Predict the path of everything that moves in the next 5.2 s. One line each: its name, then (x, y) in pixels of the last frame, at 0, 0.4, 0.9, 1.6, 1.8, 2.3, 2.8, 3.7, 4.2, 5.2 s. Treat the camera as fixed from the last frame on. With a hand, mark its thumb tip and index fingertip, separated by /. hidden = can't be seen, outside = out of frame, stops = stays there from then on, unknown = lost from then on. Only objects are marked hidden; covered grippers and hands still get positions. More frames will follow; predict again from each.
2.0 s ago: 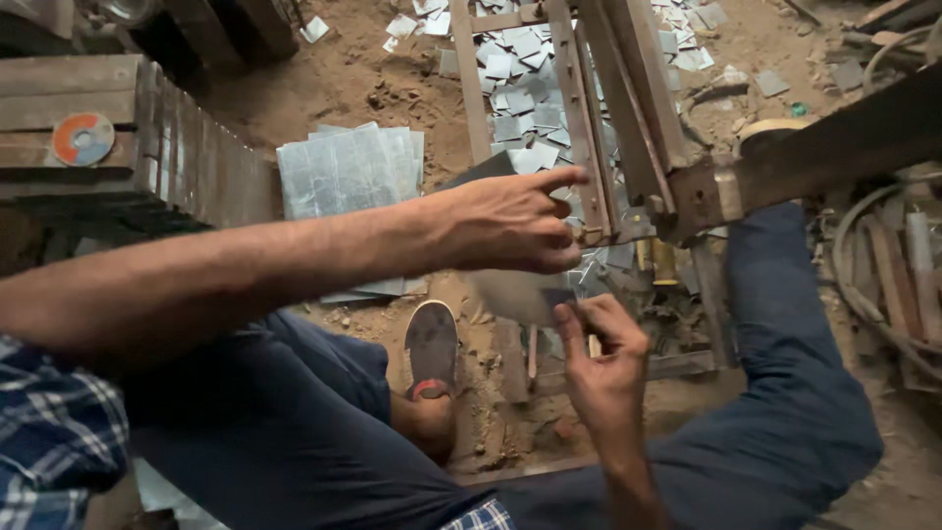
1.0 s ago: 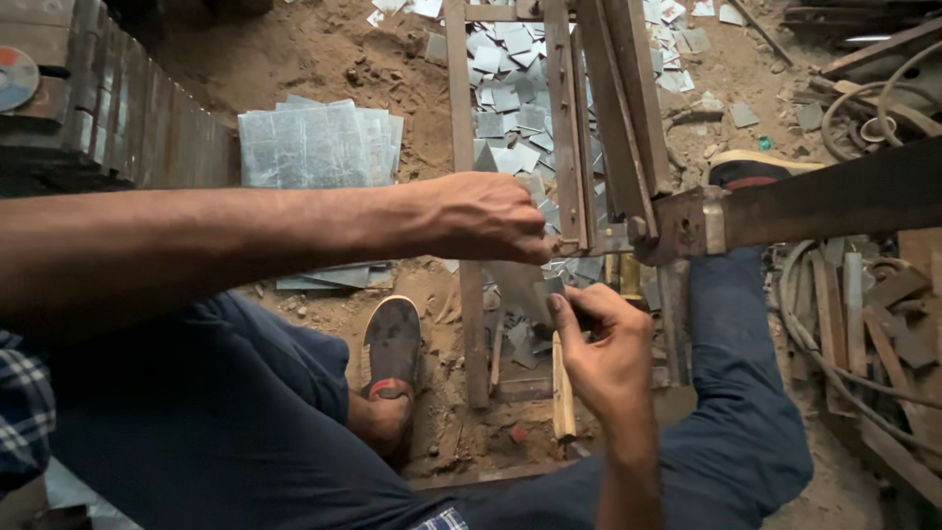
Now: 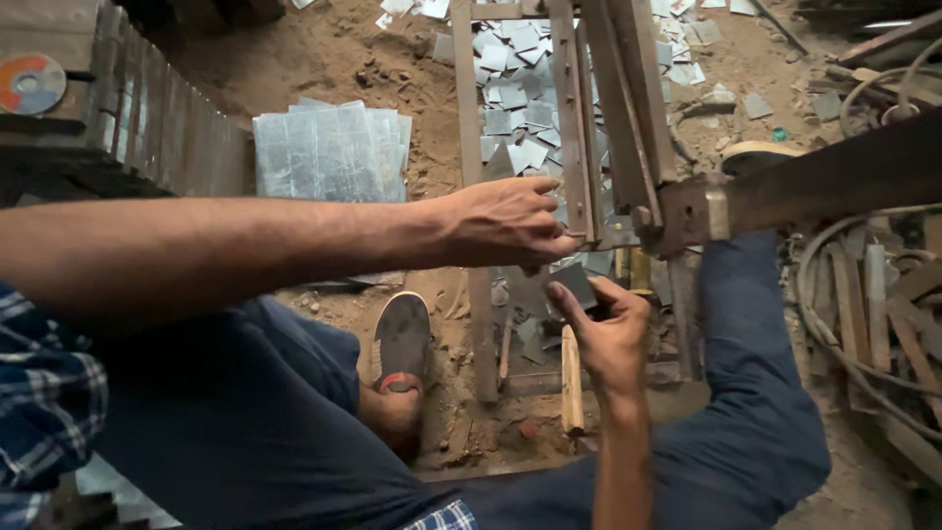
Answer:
notched metal sheet: (508, 221) (513, 222) (527, 223) (534, 220) (523, 224) (523, 225) (521, 211) (517, 221) stops
small square metal offcut: (573, 289) (572, 289) (570, 287) (582, 275) (575, 276) (562, 281) (575, 267) (563, 271) stops
left hand: (543, 273)/(553, 237) (552, 265)/(552, 229) (554, 256)/(563, 231) (549, 262)/(554, 231) (541, 264)/(538, 239) (534, 273)/(528, 237) (543, 256)/(530, 229) (528, 266)/(520, 229) (524, 270)/(522, 240) (523, 269)/(522, 231)
right hand: (550, 286)/(557, 287) (579, 273)/(584, 282) (594, 267)/(578, 280) (594, 254)/(593, 268) (591, 259)/(581, 274) (571, 272)/(565, 293) (591, 251)/(580, 276) (552, 280)/(552, 286) (578, 265)/(572, 293) (553, 275)/(562, 265)

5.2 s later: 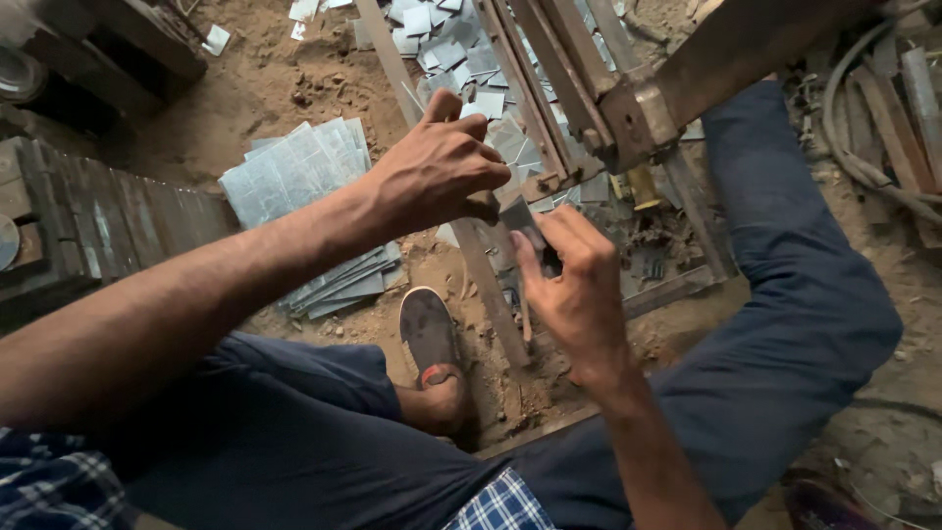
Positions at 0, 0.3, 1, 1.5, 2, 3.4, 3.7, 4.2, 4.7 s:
notched metal sheet: (464, 184) (463, 185) (455, 185) (456, 189) (462, 193) (483, 224) (491, 202) (439, 191) (450, 232)
left hand: (498, 230)/(482, 193) (492, 228)/(478, 198) (490, 226)/(474, 196) (486, 235)/(468, 203) (487, 244)/(478, 206) (502, 218)/(485, 189) (513, 185)/(506, 171) (458, 120)/(405, 118) (449, 131)/(416, 151)
right hand: (514, 231)/(521, 217) (534, 220)/(530, 235) (512, 232)/(521, 226) (533, 216)/(530, 231) (527, 232)/(532, 254) (524, 233)/(507, 227) (531, 239)/(532, 217) (582, 210)/(586, 192) (548, 239)/(538, 251)

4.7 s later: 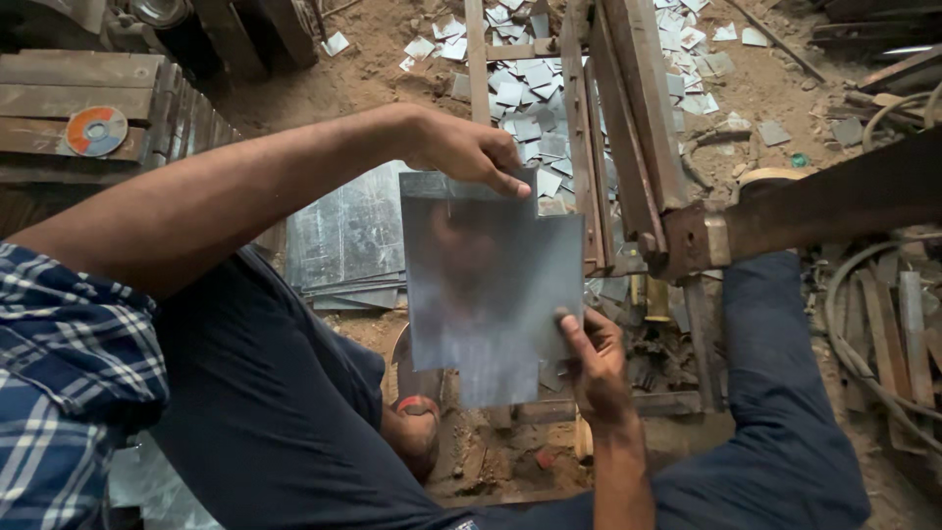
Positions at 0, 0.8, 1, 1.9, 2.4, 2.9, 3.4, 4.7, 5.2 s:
notched metal sheet: (489, 280) (500, 278) (498, 270) (546, 236) (544, 236) (507, 272) (500, 280) (514, 238) (503, 244)
left hand: (526, 196)/(489, 201) (480, 223)/(458, 203) (476, 218)/(472, 204) (478, 171)/(508, 166) (473, 167)/(500, 166) (479, 197)/(481, 179) (467, 185)/(470, 172) (466, 158)/(479, 165) (458, 183)/(460, 183)
right hand: (571, 318)/(557, 326) (563, 320)/(557, 331) (558, 327)/(560, 350) (569, 317)/(570, 300) (567, 320)/(567, 308) (565, 334)/(561, 341) (567, 331)/(564, 339) (540, 328)/(531, 309) (545, 332)/(533, 308)

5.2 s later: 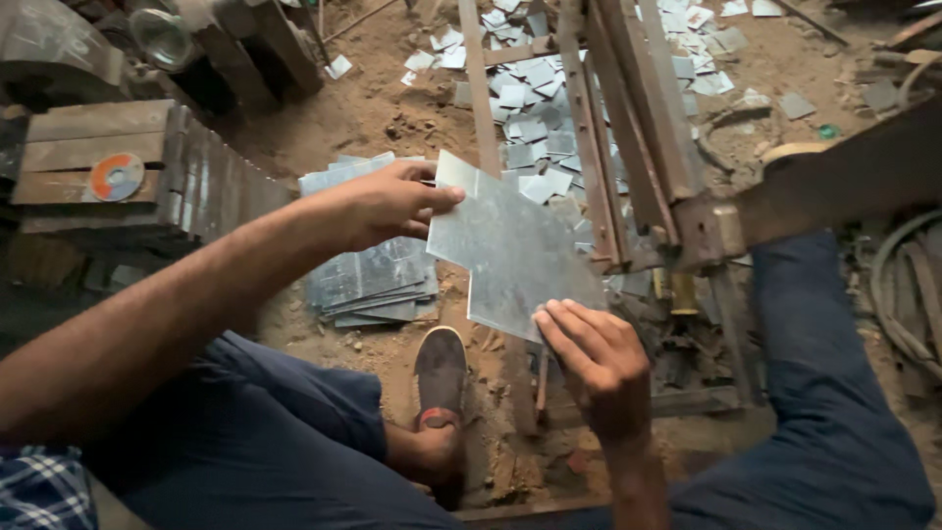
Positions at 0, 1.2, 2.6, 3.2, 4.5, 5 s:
notched metal sheet: (511, 250) (610, 158) (614, 115) stops
long rusty shear lever: (842, 184) outside outside outside outside outside
left hand: (461, 193)/(464, 192) (603, 137)/(583, 132) (596, 86)/(584, 85) (597, 95)/(583, 93) stops
right hand: (560, 337)/(546, 314) outside/(893, 76) outside/(904, 12) outside outside/(910, 10) outside

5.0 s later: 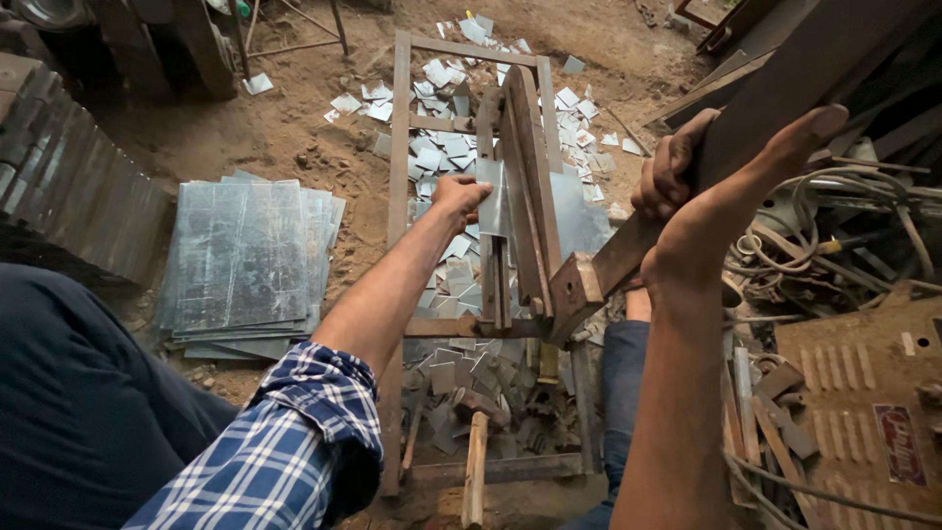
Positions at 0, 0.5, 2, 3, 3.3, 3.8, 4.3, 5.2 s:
notched metal sheet: (515, 203) (514, 202) (506, 202) (541, 210) (544, 219) (504, 223) (473, 278) (442, 337)
long rusty shear lever: (758, 125) (743, 141) (750, 151) (652, 452) (650, 459) (693, 152) (688, 192) (688, 192)
left hand: (496, 181)/(487, 177) (497, 181)/(483, 176) (499, 179)/(482, 184) (495, 183)/(476, 199) (502, 177)/(487, 183) (512, 196)/(500, 210) (464, 232)/(438, 230) (431, 446)/(449, 419)
right hand: (845, 153)/(695, 175) (845, 173)/(703, 192) (928, 101)/(764, 127) outside/(759, 518) outside/(781, 521) (907, 28)/(856, 29) (494, 322)/(506, 280) (485, 391)/(467, 389)

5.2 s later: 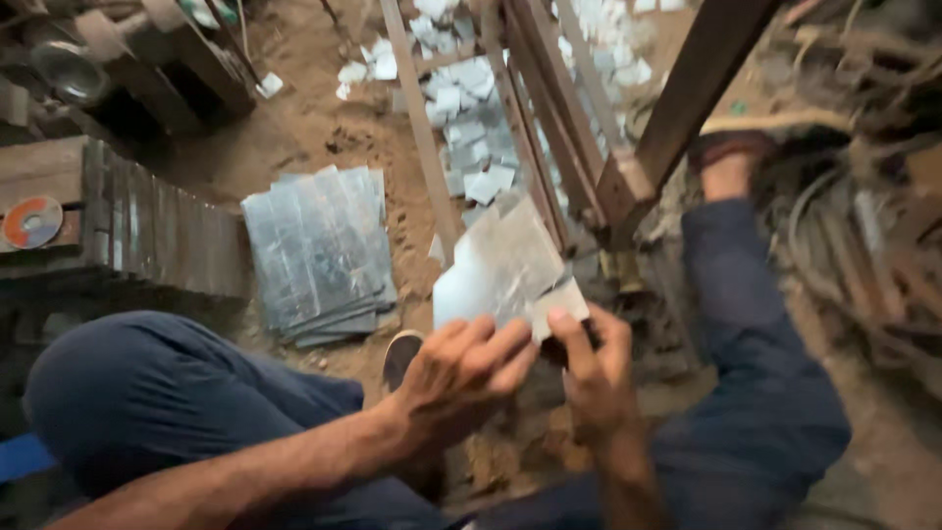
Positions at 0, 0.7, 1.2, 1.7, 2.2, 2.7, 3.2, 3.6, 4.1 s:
notched metal sheet: (500, 272) (491, 264) (471, 264) (464, 265) (470, 267) (471, 271) (475, 263) stops
left hand: (516, 376)/(526, 348) (485, 266)/(505, 262) (474, 286)/(490, 279) (474, 291)/(479, 288) (481, 310)/(480, 306) (489, 292)/(487, 283) (501, 293)/(493, 282) stops
right hand: (558, 314)/(542, 316) (546, 311)/(546, 293) (534, 311)/(535, 309) (540, 299)/(544, 306) (549, 304)/(539, 330) (543, 301)/(533, 300) (536, 308)/(543, 302) (550, 291)/(558, 310) (568, 288)/(550, 304)

